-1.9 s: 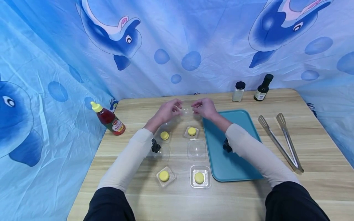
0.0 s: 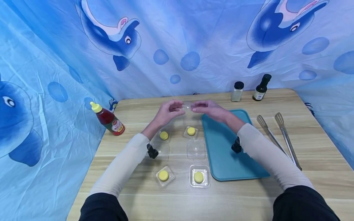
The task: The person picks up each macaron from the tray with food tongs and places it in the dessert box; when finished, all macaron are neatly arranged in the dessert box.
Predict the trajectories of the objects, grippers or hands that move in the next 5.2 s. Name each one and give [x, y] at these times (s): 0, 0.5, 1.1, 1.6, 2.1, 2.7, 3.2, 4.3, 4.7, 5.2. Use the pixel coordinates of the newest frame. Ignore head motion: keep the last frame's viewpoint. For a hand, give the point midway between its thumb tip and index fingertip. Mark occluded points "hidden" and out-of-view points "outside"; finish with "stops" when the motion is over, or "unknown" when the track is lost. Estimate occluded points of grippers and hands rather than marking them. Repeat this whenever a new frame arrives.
clear plastic dome lid: [187, 109] [190, 114] [190, 126] [190, 129] stops
left hand: [181, 107] [184, 113] [184, 124] [185, 128] [185, 129] [186, 129] [186, 129] [185, 124] [169, 111] [154, 114]
right hand: [190, 107] [189, 113] [190, 126] [190, 131] [190, 132] [191, 130] [192, 130] [192, 125] [182, 118] [172, 118]

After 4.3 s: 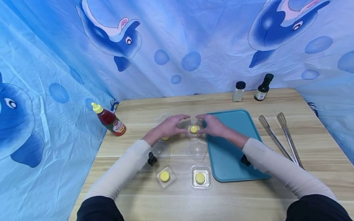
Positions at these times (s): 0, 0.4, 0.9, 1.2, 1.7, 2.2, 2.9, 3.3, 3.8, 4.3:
left hand: [186, 124] [170, 111] [155, 114] [155, 118] [157, 119] [156, 114] [155, 110] [156, 111] [158, 110] [159, 116]
right hand: [193, 125] [183, 118] [173, 118] [170, 118] [169, 118] [169, 113] [168, 110] [164, 108] [164, 111] [163, 116]

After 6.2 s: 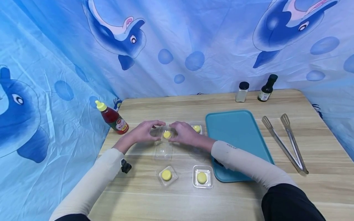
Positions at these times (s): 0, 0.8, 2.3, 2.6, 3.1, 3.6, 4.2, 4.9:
left hand: [159, 133] [159, 134] [160, 134] [161, 134] [165, 123] [181, 137] [190, 148] [190, 145]
right hand: [166, 134] [165, 134] [166, 134] [167, 132] [179, 125] [199, 134] [203, 148] [203, 146]

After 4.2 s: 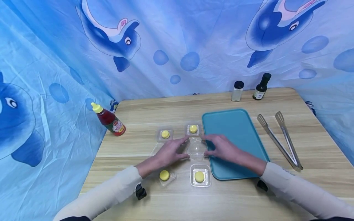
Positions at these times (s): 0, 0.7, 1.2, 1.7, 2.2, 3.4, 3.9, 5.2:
clear plastic dome lid: [196, 149] [195, 147] [195, 142] [197, 137] [194, 137] [196, 147] [199, 161] [199, 174]
left hand: [187, 147] [187, 145] [185, 140] [186, 139] [183, 136] [190, 150] [192, 164] [194, 178]
right hand: [200, 147] [200, 145] [201, 139] [203, 136] [197, 134] [197, 148] [201, 162] [201, 177]

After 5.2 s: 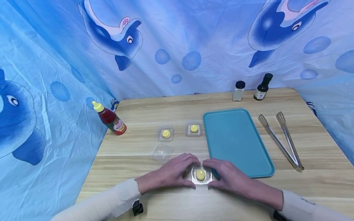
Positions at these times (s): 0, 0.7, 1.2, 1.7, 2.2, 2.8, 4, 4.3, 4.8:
clear plastic dome lid: [161, 153] [161, 153] [161, 153] [161, 153] [161, 151] [161, 148] [161, 137] stops
left hand: [195, 178] [190, 165] [164, 145] [151, 149] [152, 152] [153, 149] [155, 137] [152, 133] [151, 135]
right hand: [203, 176] [198, 164] [180, 152] [167, 150] [164, 149] [164, 146] [166, 134] [168, 134] [164, 133]

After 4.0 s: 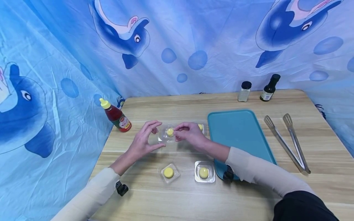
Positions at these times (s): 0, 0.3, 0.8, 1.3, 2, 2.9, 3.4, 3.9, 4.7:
clear plastic dome lid: [166, 135] [168, 133] [167, 133] [167, 133] [168, 134] [168, 151] [167, 164] [168, 171] [168, 171]
left hand: [159, 135] [157, 131] [156, 133] [158, 133] [162, 136] [163, 154] [162, 167] [162, 175] [163, 176]
right hand: [170, 133] [172, 133] [169, 132] [167, 132] [168, 135] [169, 151] [168, 164] [168, 172] [169, 172]

